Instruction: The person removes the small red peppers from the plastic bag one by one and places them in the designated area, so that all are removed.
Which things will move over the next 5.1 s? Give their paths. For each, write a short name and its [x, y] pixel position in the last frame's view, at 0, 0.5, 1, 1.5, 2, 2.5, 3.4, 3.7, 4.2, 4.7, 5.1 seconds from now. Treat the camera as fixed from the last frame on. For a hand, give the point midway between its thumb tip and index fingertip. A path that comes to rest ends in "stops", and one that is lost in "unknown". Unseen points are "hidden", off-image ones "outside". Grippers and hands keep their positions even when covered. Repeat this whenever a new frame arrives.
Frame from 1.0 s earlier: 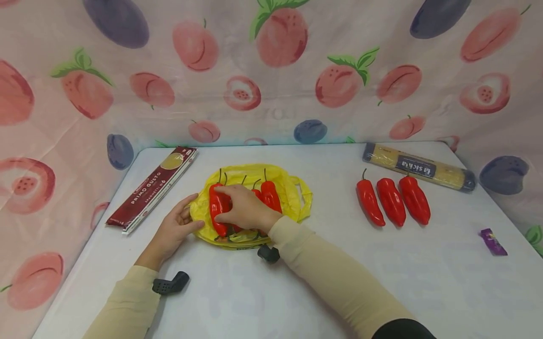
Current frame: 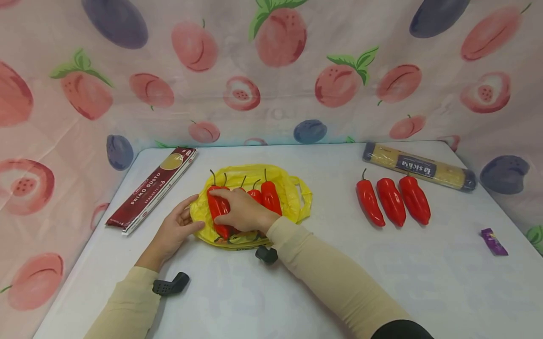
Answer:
small red pepper: [218, 209] [222, 206] [239, 201] [272, 195] [303, 194] [326, 198] [335, 204] stops
right hand: [213, 206] [217, 204] [235, 197] [269, 192] [300, 191] [322, 194] [332, 199] [330, 198] [331, 195] [326, 186] [299, 193]

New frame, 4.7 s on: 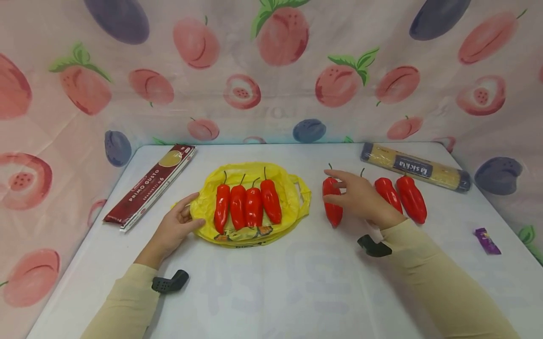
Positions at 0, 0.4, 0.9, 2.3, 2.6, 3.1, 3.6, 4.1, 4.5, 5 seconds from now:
small red pepper: [271, 202] [271, 202] [271, 202] [270, 200] [270, 200] [270, 201] [270, 198] [279, 186] [312, 187] [359, 191]
right hand: [325, 184] [298, 191] [275, 198] [264, 202] [264, 201] [264, 202] [264, 198] [274, 187] [307, 188] [354, 190]

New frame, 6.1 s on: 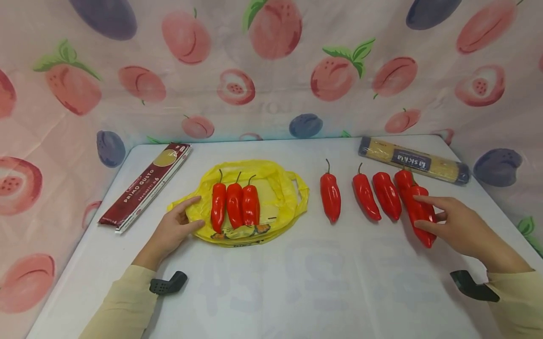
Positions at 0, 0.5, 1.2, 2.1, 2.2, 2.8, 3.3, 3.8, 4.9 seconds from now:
small red pepper: [421, 216] [420, 226] [418, 233] stops
right hand: [415, 212] [413, 221] [412, 227] [420, 224] [420, 221] [380, 199] [332, 200] [294, 204] [251, 199]

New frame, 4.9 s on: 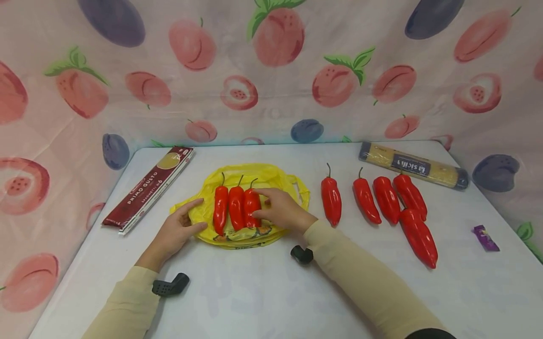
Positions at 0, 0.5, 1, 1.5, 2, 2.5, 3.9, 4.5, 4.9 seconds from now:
small red pepper: [252, 208] [250, 208] [251, 207] [253, 206] [259, 202] [262, 195] [366, 203] [391, 223] [397, 231]
right hand: [253, 202] [250, 201] [247, 201] [249, 200] [252, 198] [259, 193] [363, 200] [386, 217] [390, 225]

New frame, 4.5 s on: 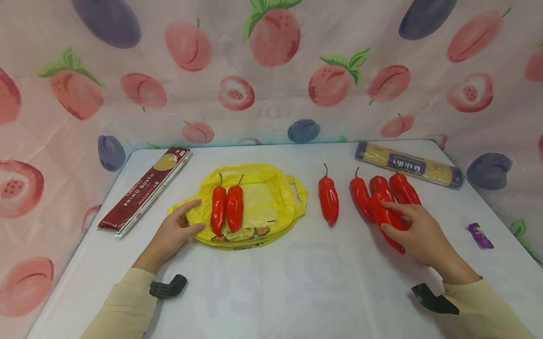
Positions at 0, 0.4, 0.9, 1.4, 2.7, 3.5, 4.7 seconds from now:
small red pepper: [388, 222] [393, 230] [392, 233] [387, 222] [381, 213] [384, 232] [389, 239]
right hand: [382, 216] [387, 224] [386, 227] [380, 214] [374, 207] [377, 228] [386, 232]

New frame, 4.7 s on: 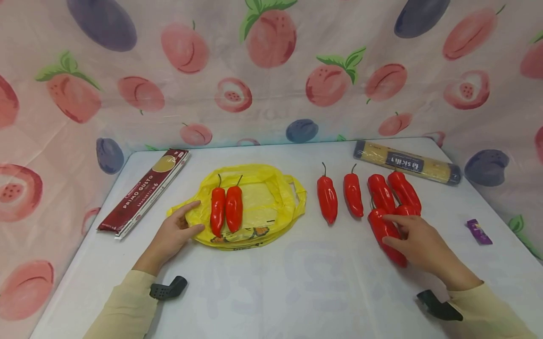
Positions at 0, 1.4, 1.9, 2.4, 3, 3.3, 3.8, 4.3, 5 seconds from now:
small red pepper: [234, 208] [234, 208] [234, 208] [234, 208] [234, 208] [234, 208] [234, 208] [234, 208] [242, 200]
right hand: [385, 230] [352, 194] [354, 193] [332, 185] [282, 192] [261, 199] [241, 207] [229, 207] [236, 208]

